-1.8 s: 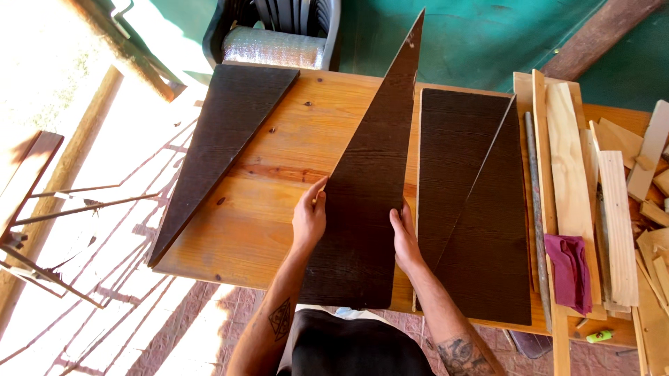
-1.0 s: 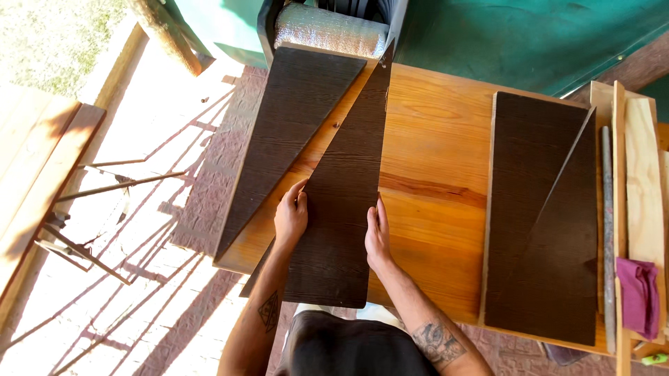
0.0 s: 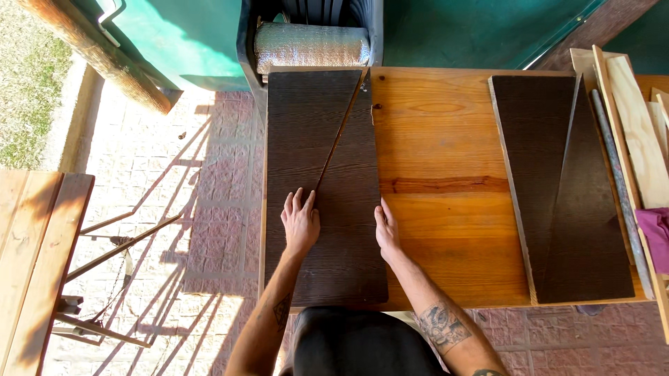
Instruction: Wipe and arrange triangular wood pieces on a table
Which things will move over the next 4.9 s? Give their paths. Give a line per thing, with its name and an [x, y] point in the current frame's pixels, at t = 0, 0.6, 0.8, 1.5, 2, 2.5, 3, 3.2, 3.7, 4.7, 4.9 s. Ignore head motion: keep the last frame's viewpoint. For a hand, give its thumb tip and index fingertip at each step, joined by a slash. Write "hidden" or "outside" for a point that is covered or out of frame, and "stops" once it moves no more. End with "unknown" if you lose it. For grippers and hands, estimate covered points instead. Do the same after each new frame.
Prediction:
left hand: [316, 213]/[314, 192] [312, 215]/[315, 193] [311, 215]/[316, 193] [322, 223]/[319, 198] [355, 285]/[363, 264] [413, 272]/[415, 252] [521, 252]/[520, 232] [524, 235]/[522, 216] [531, 199]/[525, 175] [490, 153]/[465, 143] [483, 144]/[468, 142]
right hand: [378, 208]/[382, 198] [369, 206]/[379, 199] [364, 206]/[378, 198] [363, 215]/[378, 202] [385, 273]/[381, 260] [466, 272]/[442, 257] [601, 250]/[570, 236] [623, 230]/[593, 218] [544, 194]/[544, 172] [528, 159]/[524, 154] [538, 155]/[532, 153]

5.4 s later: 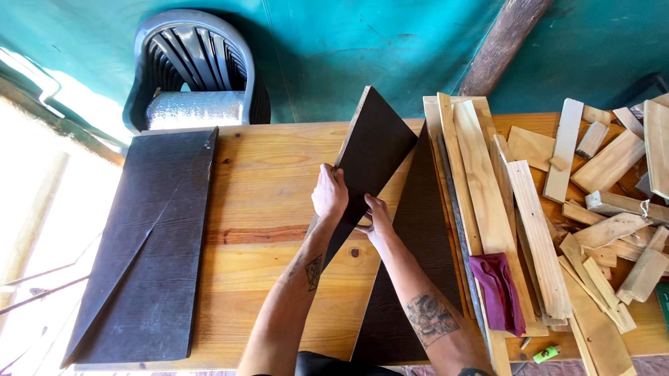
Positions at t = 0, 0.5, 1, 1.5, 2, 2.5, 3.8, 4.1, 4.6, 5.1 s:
dark brown triangular wood panel: [366, 162] [323, 213] [251, 286] [124, 258] [134, 206] [143, 199] [148, 197] [142, 200] [146, 195] [146, 195]
left hand: [338, 170]/[333, 171] [282, 212]/[281, 217] [206, 306]/[209, 311] [71, 275]/[76, 260] [91, 201]/[95, 192] [108, 190]/[112, 182] [120, 193]/[119, 183] [106, 202]/[98, 189] [122, 303]/[133, 282] [181, 317]/[186, 295]
right hand: [366, 191]/[370, 196] [346, 232]/[348, 227] [276, 314]/[276, 308] [158, 274]/[162, 260] [144, 203]/[172, 198] [144, 190]/[173, 187] [130, 187]/[165, 188] [127, 191]/[160, 191] [154, 279]/[163, 269] [192, 292]/[193, 284]

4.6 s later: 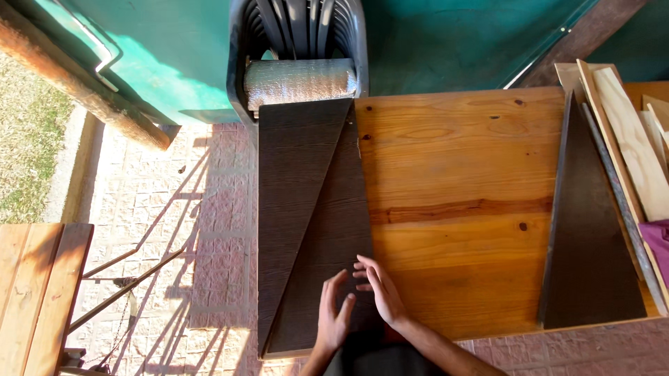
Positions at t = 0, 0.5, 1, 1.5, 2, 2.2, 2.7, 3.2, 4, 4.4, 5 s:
dark brown triangular wood panel: [585, 249] [585, 249] [585, 249] [587, 248] [565, 246] [549, 245] [553, 248] [561, 254] [506, 264] [404, 285] [353, 275]
left hand: [352, 295]/[346, 273] [396, 305]/[390, 282] [526, 283]/[516, 264] [577, 243]/[563, 223] [556, 246]/[531, 225] [532, 244]/[510, 226] [532, 239]/[517, 227] [534, 230]/[521, 225] [468, 255]/[459, 237] [362, 261]/[356, 245] [327, 256]/[314, 240]
right hand: [371, 269]/[359, 257] [427, 280]/[406, 272] [587, 270]/[556, 260] [628, 232]/[624, 225] [605, 239]/[609, 232] [595, 242]/[596, 232] [595, 247]/[597, 241] [620, 233]/[606, 236] [541, 225]/[520, 220] [441, 229]/[431, 223] [389, 233]/[384, 221]

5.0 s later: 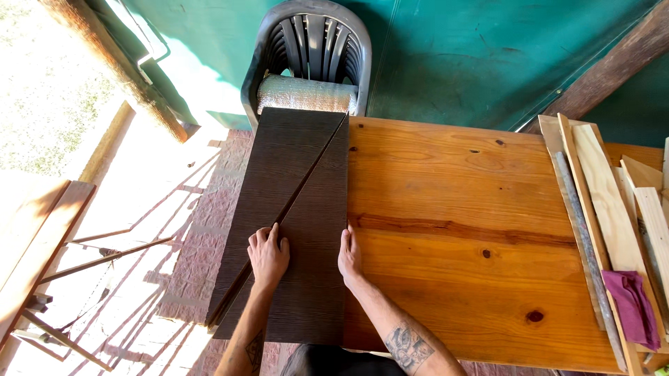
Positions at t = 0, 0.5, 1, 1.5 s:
right hand: [347, 230]/[347, 222] [341, 232]/[343, 223] [340, 229]/[343, 222] [334, 233]/[343, 228]

